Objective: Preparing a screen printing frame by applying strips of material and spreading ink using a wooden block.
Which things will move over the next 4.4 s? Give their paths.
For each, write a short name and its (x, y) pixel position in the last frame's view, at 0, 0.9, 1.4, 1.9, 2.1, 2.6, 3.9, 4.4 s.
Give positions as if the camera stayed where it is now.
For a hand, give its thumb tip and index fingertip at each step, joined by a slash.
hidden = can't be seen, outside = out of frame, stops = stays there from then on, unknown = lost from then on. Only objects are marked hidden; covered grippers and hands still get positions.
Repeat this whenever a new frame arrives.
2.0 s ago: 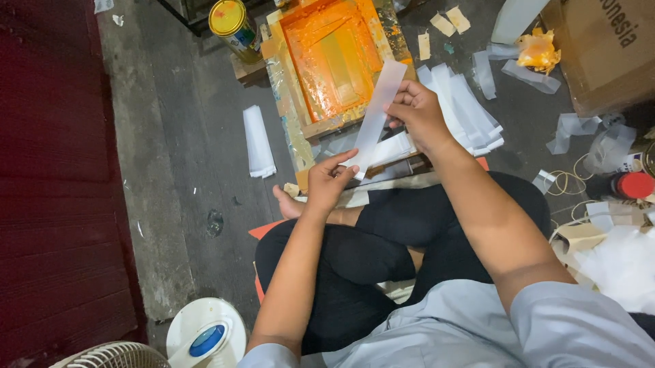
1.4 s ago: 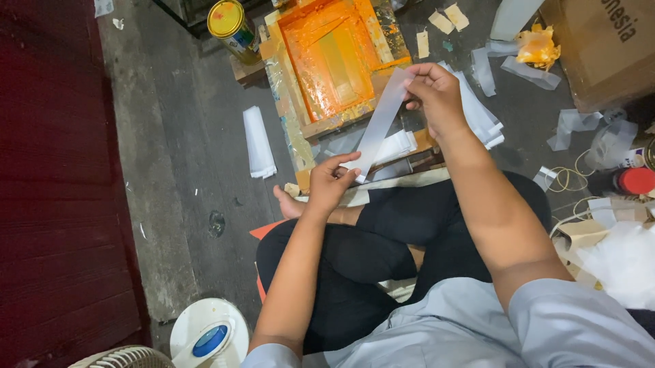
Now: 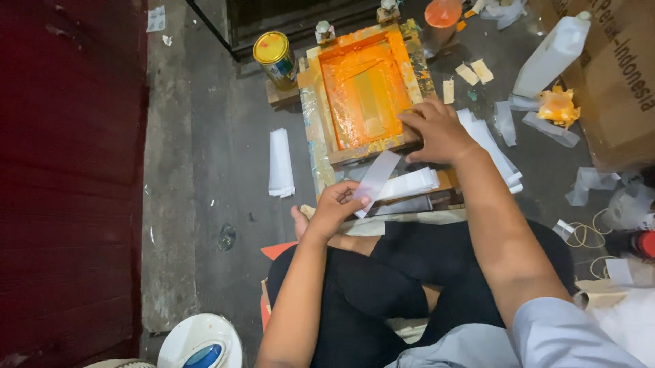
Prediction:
translucent plastic strip: (376, 181) (372, 179) (370, 144) (372, 138) (371, 131) (366, 132) (370, 132) (375, 128)
wooden screen frame with orange ink: (365, 94) (363, 82) (356, 61) (360, 63) (356, 61) (354, 62) (356, 64) (361, 62)
wooden block squeegee: (414, 123) (423, 91) (423, 50) (419, 55) (418, 55) (416, 54) (418, 55) (423, 58)
left hand: (370, 202)/(368, 191) (362, 207)/(360, 194) (375, 174)/(363, 157) (398, 182)/(379, 163) (404, 182)/(387, 158) (402, 188)/(383, 163) (400, 188)/(382, 163) (387, 192)/(376, 177)
right hand: (409, 159)/(402, 119) (407, 128)/(405, 109) (407, 85)/(401, 68) (404, 88)/(399, 71) (403, 89)/(397, 71) (401, 88)/(396, 70) (403, 89)/(398, 72) (407, 96)/(403, 73)

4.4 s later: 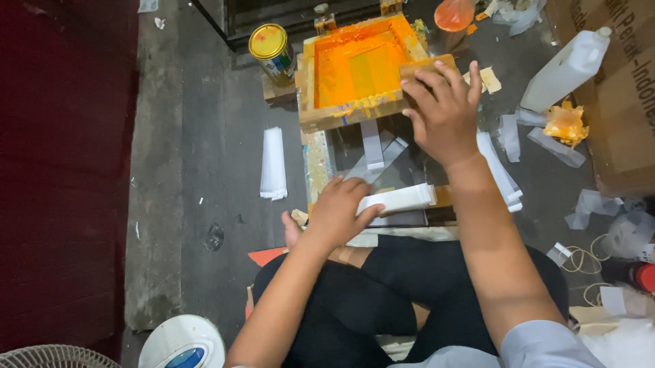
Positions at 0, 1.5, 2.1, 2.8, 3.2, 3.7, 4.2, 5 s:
wooden screen frame with orange ink: (360, 71) (350, 102) stops
wooden block squeegee: (428, 70) (390, 104) (359, 108) (361, 98) (365, 98) (370, 146) (359, 99) (376, 146)
left hand: (379, 207)/(369, 190) (341, 171)/(331, 187) stops
right hand: (408, 108)/(405, 84) (392, 112)/(373, 97) (364, 121)/(344, 101) (358, 110)/(349, 101) (366, 115)/(349, 91) (372, 160)/(359, 149) (357, 111)/(347, 100) (374, 160)/(363, 153)

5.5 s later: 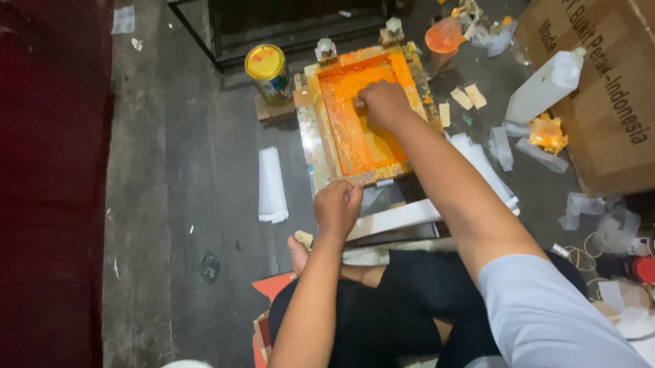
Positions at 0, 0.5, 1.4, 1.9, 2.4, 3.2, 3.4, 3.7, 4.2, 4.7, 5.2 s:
wooden block squeegee: (376, 101) (390, 156) (374, 125) (378, 137) (364, 110) (381, 160) (374, 133) (369, 107) (399, 158) (443, 141) (438, 137)
left hand: (360, 184)/(351, 200) (360, 184)/(351, 201) (361, 183)/(350, 200) (359, 184)/(348, 201) (358, 183)/(348, 200) (359, 183)/(347, 201) (359, 183)/(348, 202) (358, 182)/(348, 200) (358, 183)/(349, 203) (358, 186)/(349, 206) (359, 195)/(350, 214)
right hand: (375, 115)/(363, 101) (393, 166)/(383, 162) (377, 144)/(362, 123) (380, 144)/(371, 141) (362, 128)/(350, 103) (385, 167)/(372, 165) (376, 135)/(366, 130) (370, 117)/(358, 106) (402, 165)/(384, 157) (442, 146)/(421, 137) (424, 167)/(418, 139)

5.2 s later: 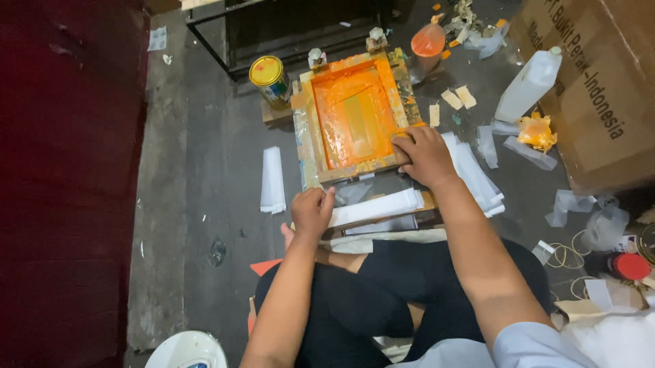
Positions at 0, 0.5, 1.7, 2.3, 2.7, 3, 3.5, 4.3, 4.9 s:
translucent plastic strip: hidden (365, 171) (360, 154) (350, 170) (354, 188) (348, 175) (346, 163) (362, 160) (360, 165)
wooden screen frame with orange ink: (355, 117) (356, 110) (349, 100) (350, 100) (356, 112) stops
wooden block squeegee: (411, 139) (411, 124) (406, 99) (407, 102) (409, 124) (409, 139) stops
left hand: (332, 190)/(324, 207) (339, 196)/(330, 207) (363, 187)/(368, 176) (347, 194)/(350, 187) (320, 204)/(322, 201) (314, 195)/(309, 191) (313, 194)/(307, 192) (337, 198)/(329, 197) (330, 198)/(323, 196)
right hand: (402, 168)/(395, 141) (401, 156)/(398, 137) (392, 130)/(390, 106) (393, 132)/(392, 111) (400, 155)/(395, 132) (396, 168)/(390, 144) (361, 177)/(366, 163) (370, 154)/(370, 155) (396, 135)/(395, 129)

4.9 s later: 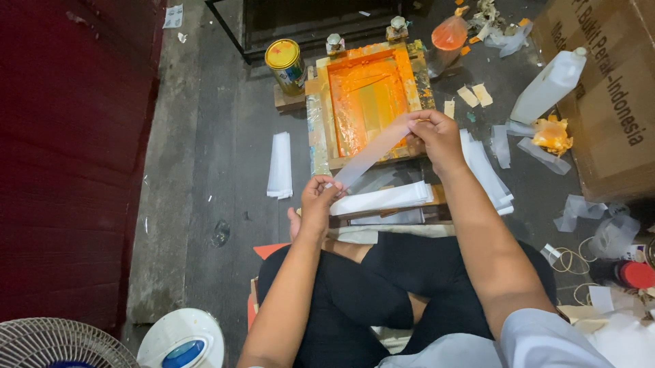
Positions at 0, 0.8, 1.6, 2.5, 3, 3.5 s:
translucent plastic strip: (372, 152) (273, 150) (276, 157) (285, 165) stops
left hand: (340, 184)/(333, 182) (274, 187)/(263, 185) (288, 182)/(279, 178) (321, 179)/(318, 176) (363, 202)/(361, 189) (362, 211)/(363, 194)
right hand: (411, 124)/(410, 118) (287, 116)/(282, 115) (277, 136)/(271, 129) (389, 178)/(381, 165) (412, 195)/(406, 180) (411, 200)/(404, 186)

